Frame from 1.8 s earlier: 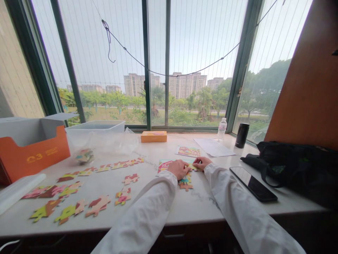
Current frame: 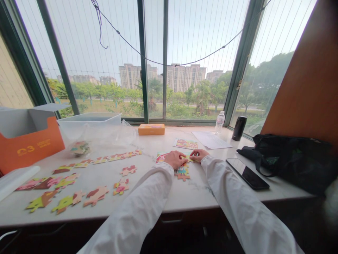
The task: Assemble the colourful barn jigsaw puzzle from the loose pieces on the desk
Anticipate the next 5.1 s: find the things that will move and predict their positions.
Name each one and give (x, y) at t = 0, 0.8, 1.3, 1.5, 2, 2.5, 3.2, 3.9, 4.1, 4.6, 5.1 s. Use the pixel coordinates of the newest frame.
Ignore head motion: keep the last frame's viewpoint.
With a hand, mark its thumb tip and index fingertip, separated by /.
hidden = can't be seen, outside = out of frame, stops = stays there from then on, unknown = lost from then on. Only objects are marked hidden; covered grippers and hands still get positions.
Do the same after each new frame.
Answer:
left hand: (187, 160)/(185, 157) (188, 161)/(185, 158) (186, 159)/(185, 156) (188, 162)/(185, 154) (191, 162)/(185, 154) (188, 161)/(183, 156) (183, 155)/(180, 154) (176, 174)/(168, 172) (156, 180)/(147, 187) (130, 182)/(129, 197) (131, 185)/(131, 199)

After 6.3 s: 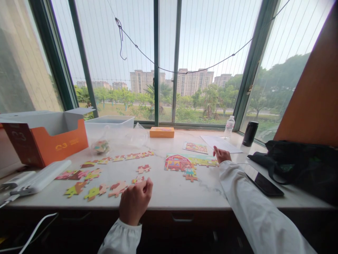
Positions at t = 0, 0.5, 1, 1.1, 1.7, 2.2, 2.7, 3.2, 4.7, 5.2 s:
pink and yellow puzzle piece: (138, 180) (138, 180) (138, 180) (138, 180) (138, 180) (138, 180) (138, 180) (137, 186) (198, 169) (199, 169)
left hand: (149, 180)/(147, 194) (149, 181)/(147, 194) (149, 183)/(149, 197) (148, 184)/(149, 198) (149, 184)/(149, 198) (149, 185)/(149, 198) (149, 200)/(140, 221) (131, 191)/(130, 183) (201, 170)/(194, 169) (200, 170)/(194, 170)
right hand: (214, 148)/(214, 157) (214, 148)/(214, 157) (214, 151)/(216, 158) (214, 152)/(216, 158) (215, 153)/(217, 158) (215, 153)/(217, 158) (214, 152)/(215, 158) (206, 151)/(208, 159) (202, 168)/(201, 166) (202, 168)/(202, 167)

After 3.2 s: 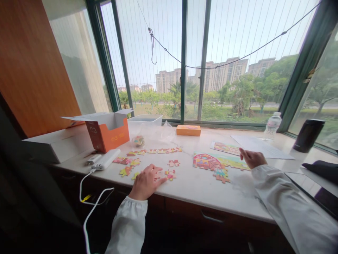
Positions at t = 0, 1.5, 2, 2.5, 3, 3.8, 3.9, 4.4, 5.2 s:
pink and yellow puzzle piece: (170, 174) (230, 169) stops
left hand: (166, 178)/(164, 171) (233, 169)/(225, 168) (233, 169)/(225, 168) (234, 169)/(226, 164) (232, 168)/(227, 166) (224, 164)/(226, 166) (222, 162)/(225, 161) (214, 158)/(216, 158) (204, 166)/(203, 167)
right hand: (239, 150)/(242, 160) (234, 168)/(233, 166) (235, 168)/(234, 167) (235, 168)/(231, 166) (233, 167)/(231, 166) (234, 168)/(231, 166) (238, 165)/(234, 163) (249, 161)/(248, 161) (253, 165)/(251, 161)

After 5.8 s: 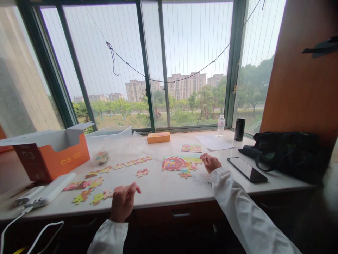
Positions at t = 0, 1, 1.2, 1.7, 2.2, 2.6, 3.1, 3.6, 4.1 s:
pink puzzle piece with dark red patches: (142, 173) (142, 173) (142, 173) (142, 173) (142, 173) (142, 173) (142, 173) (143, 174) (162, 164)
left hand: (137, 184)/(139, 194) (140, 189)/(137, 203) (140, 189)/(138, 202) (140, 188)/(137, 201) (141, 188)/(139, 203) (141, 189)/(140, 204) (142, 187)/(141, 199) (136, 180)/(137, 183) (152, 171)/(154, 167)
right hand: (202, 157)/(201, 159) (201, 159)/(201, 166) (199, 160)/(200, 169) (207, 155)/(208, 164) (208, 158)/(209, 167) (207, 159)/(209, 169) (200, 162)/(204, 169) (144, 176)/(147, 170) (162, 165)/(163, 160)

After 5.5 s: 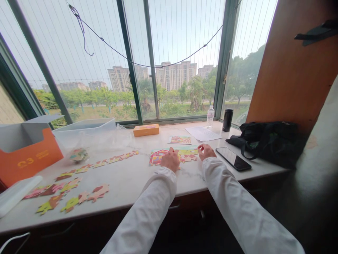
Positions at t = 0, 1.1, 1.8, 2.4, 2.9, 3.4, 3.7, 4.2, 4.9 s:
pink puzzle piece with dark red patches: (198, 150) (195, 155) (196, 153) (198, 152) (195, 154) (194, 158) (194, 158) (199, 153) (202, 151)
left hand: (176, 156)/(179, 154) (186, 161)/(187, 158) (187, 162)/(187, 159) (186, 162)/(186, 157) (187, 163)/(187, 159) (189, 164)/(187, 162) (189, 164)/(187, 162) (188, 163)/(187, 161) (188, 162)/(187, 160)
right hand: (199, 149)/(198, 149) (194, 155)/(198, 153) (197, 152)/(198, 152) (199, 152)/(200, 151) (194, 154)/(198, 152) (194, 156)/(197, 155) (194, 156)/(197, 155) (200, 153)/(200, 151) (204, 153)/(202, 150)

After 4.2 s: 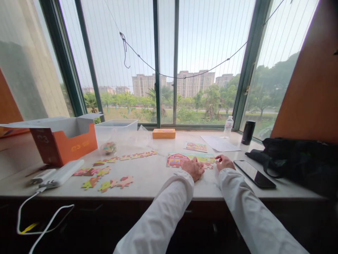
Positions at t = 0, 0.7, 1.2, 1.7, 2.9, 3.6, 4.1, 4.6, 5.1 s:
pink puzzle piece with dark red patches: (215, 161) (219, 159) (218, 159) (212, 162) (215, 161) (206, 164) (205, 164) (206, 167) (206, 167)
left hand: (205, 169)/(203, 167) (204, 167)/(203, 165) (201, 165)/(201, 164) (200, 165)/(201, 164) (200, 166)/(200, 167) (200, 165)/(199, 167) (202, 166)/(200, 167) (203, 165)/(202, 163) (197, 166)/(198, 166)
right hand: (217, 162)/(216, 160) (221, 162)/(219, 158) (218, 160)/(217, 158) (211, 161)/(211, 159) (216, 161)/(215, 159) (207, 163)/(207, 160) (206, 164)/(208, 161) (208, 161)/(209, 160) (209, 162)/(209, 161)

